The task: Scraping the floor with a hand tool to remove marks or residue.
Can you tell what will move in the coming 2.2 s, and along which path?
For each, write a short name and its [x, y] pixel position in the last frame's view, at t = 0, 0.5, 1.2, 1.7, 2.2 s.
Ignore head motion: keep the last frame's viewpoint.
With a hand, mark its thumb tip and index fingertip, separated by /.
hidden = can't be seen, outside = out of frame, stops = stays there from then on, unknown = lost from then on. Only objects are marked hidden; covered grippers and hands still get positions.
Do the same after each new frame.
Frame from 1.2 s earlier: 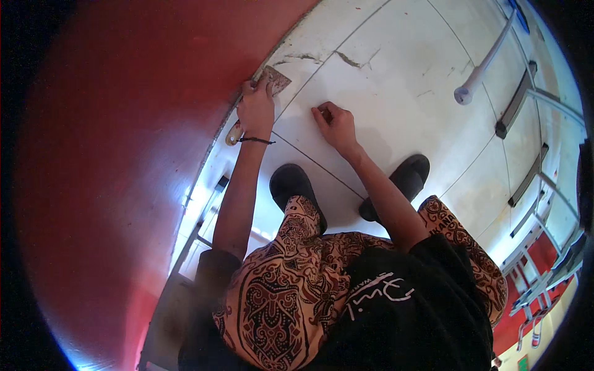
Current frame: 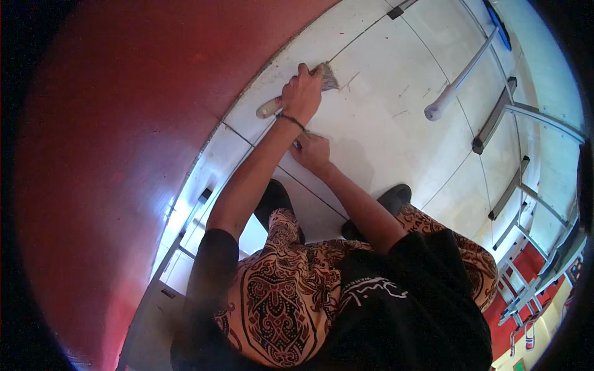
wide paintbrush with a pale handle: [303, 90] [267, 111] [276, 114] [261, 120] [270, 115]
left hand: [316, 82]/[314, 72] [288, 100]/[281, 87] [297, 102]/[292, 87] [284, 107]/[276, 92] [276, 105]/[268, 87]
right hand: [291, 140]/[297, 141] [290, 140]/[297, 142] [290, 140]/[297, 141] [291, 140]/[297, 140] [291, 117]/[281, 124]

